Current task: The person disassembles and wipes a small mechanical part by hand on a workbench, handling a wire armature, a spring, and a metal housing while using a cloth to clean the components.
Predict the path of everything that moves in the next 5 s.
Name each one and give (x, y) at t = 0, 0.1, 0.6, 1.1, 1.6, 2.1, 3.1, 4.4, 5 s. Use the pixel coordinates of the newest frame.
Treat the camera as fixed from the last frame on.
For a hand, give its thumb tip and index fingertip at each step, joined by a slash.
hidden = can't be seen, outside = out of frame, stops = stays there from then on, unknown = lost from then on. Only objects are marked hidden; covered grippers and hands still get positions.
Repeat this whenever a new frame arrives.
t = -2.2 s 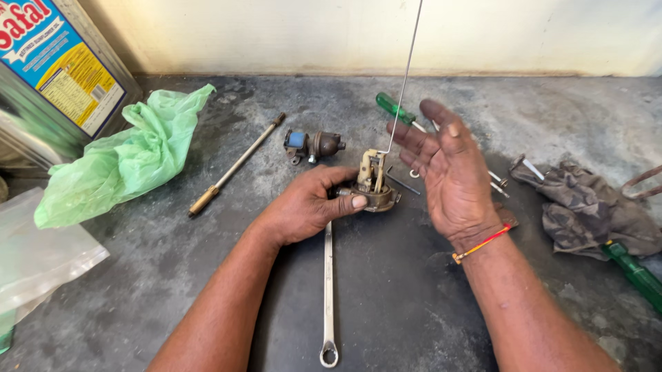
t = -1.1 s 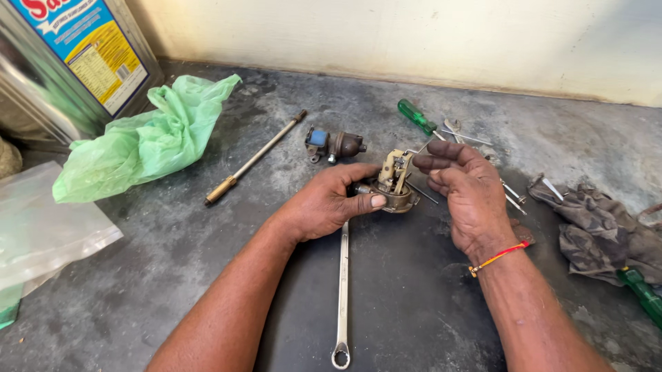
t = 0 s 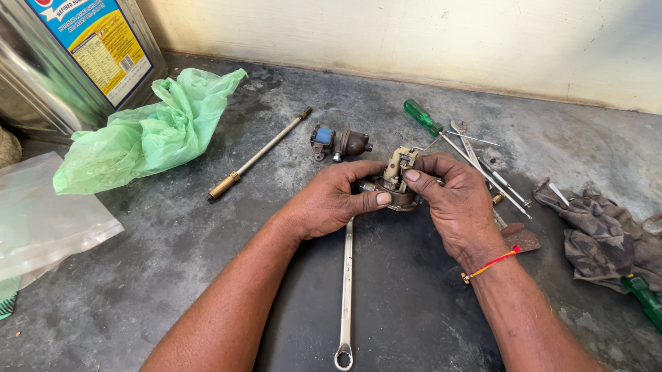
flat dark hacksaw blade: (496, 217) (496, 217) (496, 217) (458, 179) (520, 103) (475, 150) (454, 138) (466, 143) (480, 140)
left hand: (392, 201)/(397, 172) (392, 202)/(397, 173) (392, 206)/(385, 175) (395, 209)/(382, 178) (395, 210)/(383, 178) (396, 211)/(384, 177) stops
right hand: (406, 173)/(405, 171) (404, 175)/(405, 172) (484, 175)/(486, 170) (470, 200)/(486, 199) (508, 139)/(514, 131) (441, 161)/(473, 142) (428, 154)/(451, 144) (438, 150)/(473, 128) (442, 147)/(475, 131)

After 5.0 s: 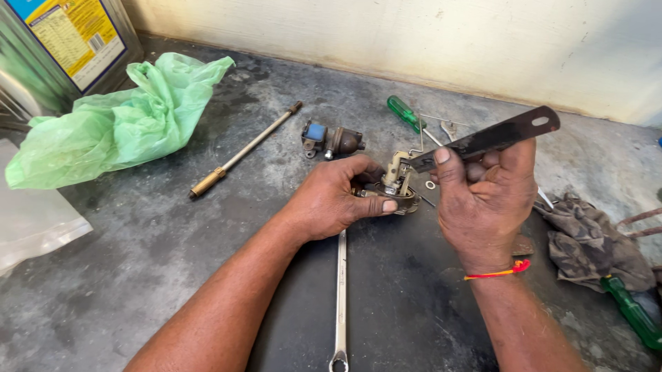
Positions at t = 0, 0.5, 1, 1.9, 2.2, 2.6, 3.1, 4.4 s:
flat dark hacksaw blade: (482, 142) (455, 161) (462, 147) (473, 139) (479, 164) (470, 177) (468, 176) (461, 160)
right hand: (439, 147)/(473, 133) (422, 161)/(445, 159) (427, 158)/(451, 145) (433, 154)/(454, 143) (439, 170)/(465, 155) (432, 175)/(449, 168) (433, 174)/(449, 165) (423, 175)/(441, 159)

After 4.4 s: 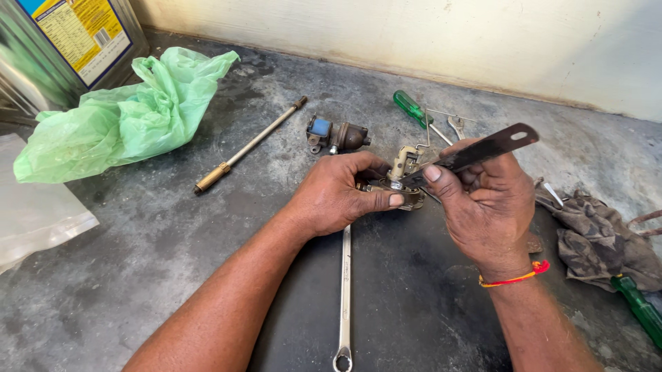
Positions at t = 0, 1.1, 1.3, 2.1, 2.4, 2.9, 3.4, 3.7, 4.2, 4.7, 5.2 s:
metal housing with wire arm: (401, 182) (400, 184) (400, 183) (397, 182) (397, 181) (397, 183) (400, 179) (398, 183) (399, 178) (399, 198) (397, 198)
flat dark hacksaw blade: (471, 155) (469, 153) (473, 176) (478, 169) (474, 164) (471, 161) (487, 163) (486, 160) (474, 161) (493, 155) hidden
left hand: (401, 205)/(385, 172) (404, 211)/(382, 174) (403, 208)/(384, 174) (403, 207)/(383, 176) (403, 208)/(383, 176) (404, 208)/(383, 170) (402, 208)/(383, 171) (405, 208)/(385, 170) (405, 203)/(385, 166) (394, 232)/(383, 176) (393, 232)/(384, 177)
right hand: (432, 170)/(450, 154) (429, 164)/(448, 148) (417, 182)/(428, 169) (413, 180)/(420, 174) (414, 179)/(421, 173) (413, 180)/(421, 175) (420, 183)/(426, 178) (413, 170)/(419, 164) (419, 174)/(424, 166) (488, 173)/(530, 147) (503, 134)/(463, 121)

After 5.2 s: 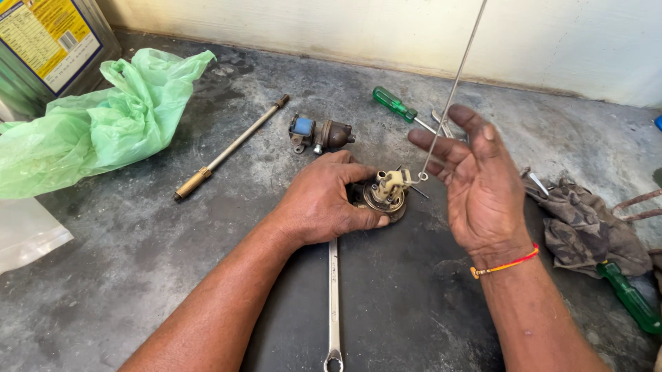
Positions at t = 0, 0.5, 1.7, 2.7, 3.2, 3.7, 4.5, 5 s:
metal housing with wire arm: (385, 194) (386, 192) (388, 190) (388, 194) (388, 188) (383, 179) stops
dirty grey rag: (588, 227) (588, 227) (588, 227) (588, 227) (588, 227) (588, 227) (569, 165) (534, 150)
large green-handled screwdriver with yellow shaft: (611, 273) (611, 273) (611, 273) (611, 273) (611, 273) (593, 214) (567, 133) (511, 130)
left hand: (382, 229)/(372, 172) (385, 227)/(372, 172) (386, 223)/(373, 171) (387, 231)/(380, 165) (395, 240)/(377, 152) (394, 210)/(367, 155) (388, 207)/(376, 160) (386, 202)/(372, 158)
right hand: (488, 126)/(449, 113) (501, 133)/(448, 116) (515, 130)/(444, 111) (432, 164)/(434, 158) (415, 175)/(410, 150) (564, 170)/(579, 152) (615, 150)/(610, 138) (581, 143)/(610, 124)

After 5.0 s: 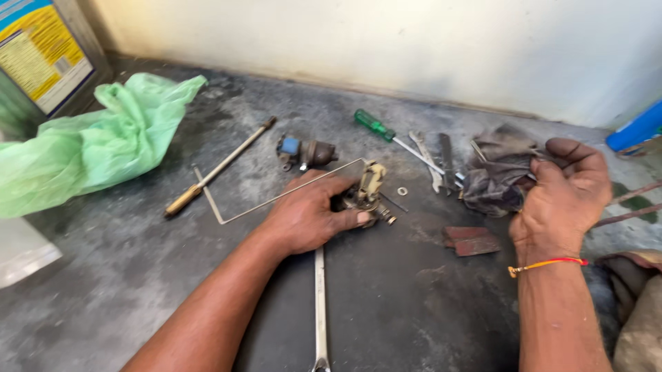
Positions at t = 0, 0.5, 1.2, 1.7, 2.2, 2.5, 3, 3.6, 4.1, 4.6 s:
metal housing with wire arm: (365, 196) (368, 196) (369, 199) (368, 199) (366, 200) (362, 202) (367, 197) (369, 198) (369, 208) (376, 206)
dirty grey rag: (501, 170) (469, 194) (447, 193) (431, 192) (472, 179) (480, 165) (434, 192) (422, 199) (395, 190) (401, 203)
large green-handled screwdriver with yellow shaft: (480, 153) (510, 245) hidden hidden (540, 267) (525, 238) (533, 187) (531, 240) stops
left hand: (369, 219)/(356, 178) (368, 222)/(358, 183) (370, 223)/(357, 180) (373, 223)/(359, 184) (371, 225)/(360, 187) (366, 226)/(352, 183) (370, 223)/(358, 183) (371, 226)/(359, 183) (376, 231)/(369, 191) (372, 233)/(371, 186)
right hand: (540, 165)/(562, 148) (525, 189)/(518, 175) (469, 230)/(465, 190) (459, 220)/(453, 185) (466, 181)/(490, 157) (503, 158)/(501, 160) (511, 170)/(524, 176) (438, 188)/(445, 169) (377, 186)/(375, 163) (396, 170)/(394, 169)

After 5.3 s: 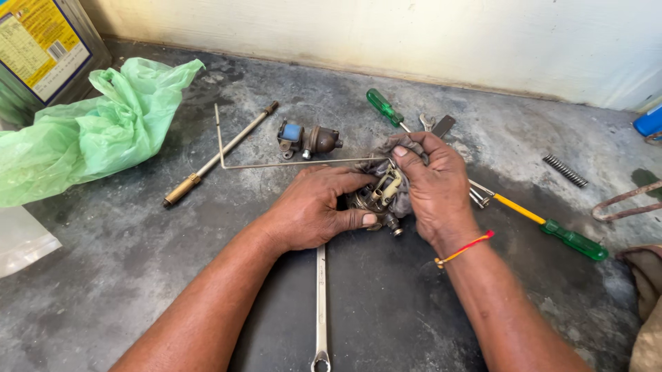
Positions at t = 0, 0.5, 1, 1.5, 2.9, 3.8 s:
metal housing with wire arm: (379, 197) (373, 196) (380, 195) (373, 198) (381, 203) (365, 193)
dirty grey rag: (403, 170) (399, 172) (406, 148) (395, 176) (414, 155) (414, 155)
left hand: (379, 225)/(375, 180) (376, 217)/(371, 173) (379, 217)/(376, 174) (375, 217)/(369, 180) (372, 217)/(381, 172) (363, 233)/(362, 180)
right hand: (397, 151)/(395, 144) (385, 185)/(383, 143) (405, 144)/(407, 148) (382, 196)/(377, 156) (526, 121)/(524, 110) (473, 168)/(471, 163)

